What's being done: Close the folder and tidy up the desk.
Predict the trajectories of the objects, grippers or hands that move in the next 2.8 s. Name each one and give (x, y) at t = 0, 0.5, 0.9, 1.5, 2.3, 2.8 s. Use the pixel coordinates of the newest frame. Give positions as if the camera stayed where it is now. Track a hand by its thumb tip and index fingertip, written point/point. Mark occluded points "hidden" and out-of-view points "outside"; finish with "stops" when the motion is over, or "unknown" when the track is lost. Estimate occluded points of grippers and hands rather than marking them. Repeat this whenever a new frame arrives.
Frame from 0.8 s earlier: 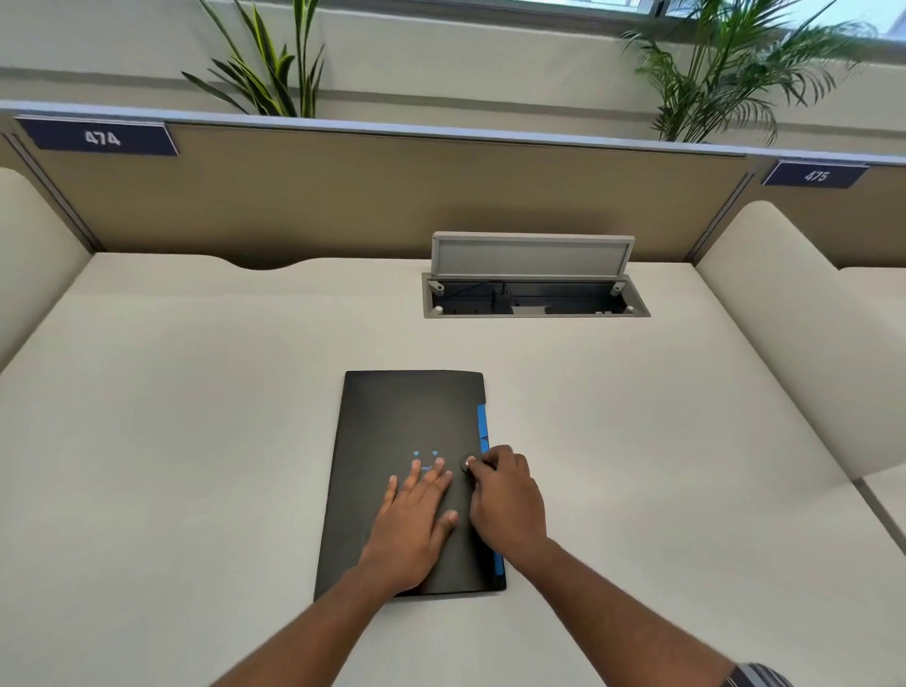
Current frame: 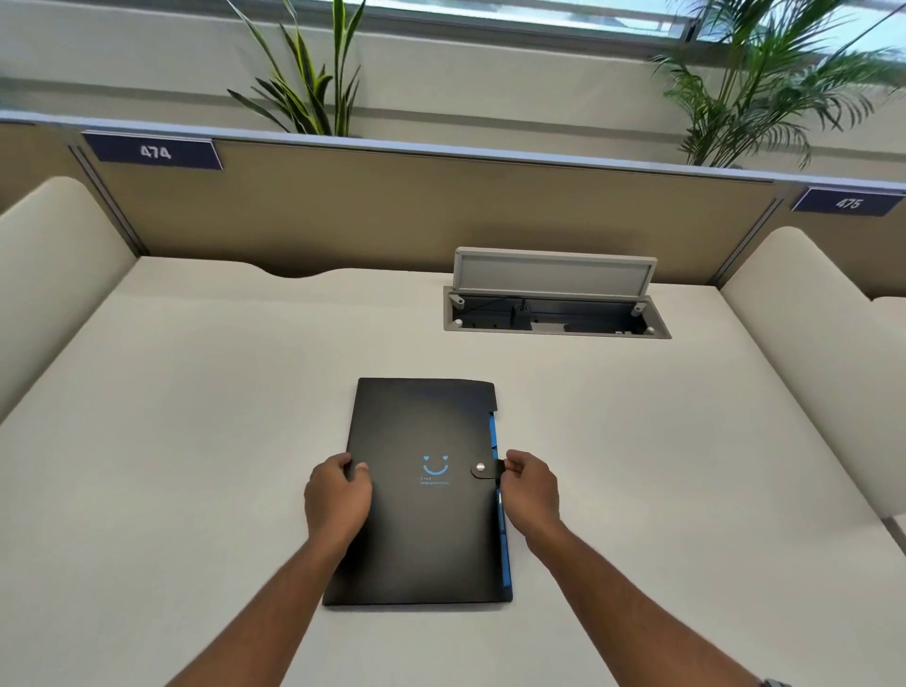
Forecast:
black folder with blue smiley: (422, 484) (397, 464) (352, 398) (350, 332) (366, 324) (359, 321)
left hand: (360, 465)/(350, 459) (325, 447)/(327, 454) (285, 385)/(282, 397) (299, 316)/(302, 322) (312, 331)/(310, 310) (307, 370)/(295, 340)
right hand: (517, 485)/(503, 485) (486, 455)/(481, 461) (436, 395)/(416, 390) (414, 323)/(404, 324) (403, 335)/(420, 320) (388, 363)/(419, 332)

